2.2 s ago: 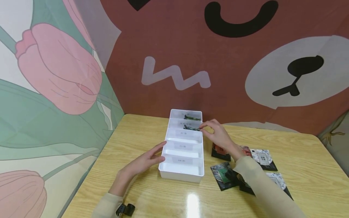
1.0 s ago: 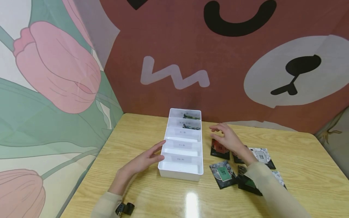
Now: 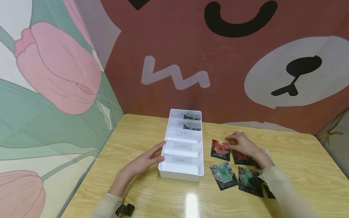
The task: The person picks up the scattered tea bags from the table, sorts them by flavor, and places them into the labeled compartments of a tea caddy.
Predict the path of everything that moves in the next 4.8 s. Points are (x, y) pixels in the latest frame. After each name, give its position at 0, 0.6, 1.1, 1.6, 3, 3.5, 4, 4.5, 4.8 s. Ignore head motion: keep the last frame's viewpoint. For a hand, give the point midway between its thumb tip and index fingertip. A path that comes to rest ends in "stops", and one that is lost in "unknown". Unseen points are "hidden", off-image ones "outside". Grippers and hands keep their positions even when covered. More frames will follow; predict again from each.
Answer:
red and black tea bag: (220, 150) (220, 149) (221, 149) (221, 150) (217, 134) (215, 129) (203, 126) (192, 134) (190, 138)
right hand: (227, 143) (228, 146) (229, 147) (228, 145) (228, 130) (226, 126) (215, 124) (202, 131) (199, 135)

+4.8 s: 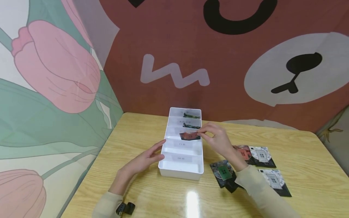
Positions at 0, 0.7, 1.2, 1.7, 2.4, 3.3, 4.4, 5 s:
right hand: (199, 134) (199, 142) (204, 140) (215, 139) (235, 140) (246, 148) stops

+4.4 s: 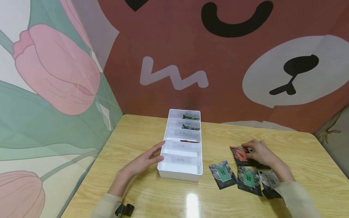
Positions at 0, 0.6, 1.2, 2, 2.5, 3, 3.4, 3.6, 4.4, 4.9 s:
red and black tea bag: (242, 156) (241, 153) (241, 152) (233, 142) (228, 140) (226, 139) (222, 137) (218, 135) (199, 130) (191, 132)
right hand: (244, 151) (244, 149) (245, 149) (242, 141) (237, 140) (233, 136) (230, 134) (228, 132) (208, 127) (198, 129)

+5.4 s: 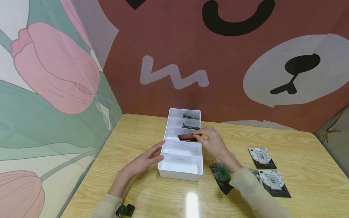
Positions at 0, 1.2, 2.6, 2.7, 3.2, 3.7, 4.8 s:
right hand: (194, 135) (209, 141) (255, 145) (255, 146) (259, 147) (259, 148) (266, 152)

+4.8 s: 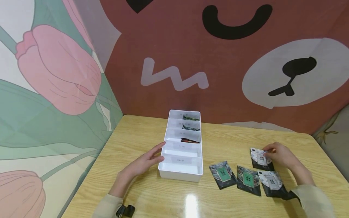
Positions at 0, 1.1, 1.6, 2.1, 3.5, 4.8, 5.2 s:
white and black tea bag: (262, 159) (248, 145) (233, 140) (214, 136) (189, 149) (190, 156) (190, 156)
right hand: (265, 153) (257, 140) (241, 137) (223, 133) (195, 148) (205, 154) (227, 151)

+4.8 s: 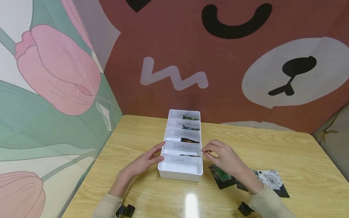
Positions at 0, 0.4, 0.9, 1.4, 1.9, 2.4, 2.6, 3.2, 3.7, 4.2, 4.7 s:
white and black tea bag: (273, 183) (273, 183) (273, 183) (273, 183) (273, 183) (271, 182) (272, 183) (274, 184) (273, 177) (269, 168) (251, 154)
right hand: (205, 154) (227, 151) (248, 154) (259, 161) (267, 168) (272, 173) (274, 176) (281, 178) (280, 168) (276, 159) (255, 148)

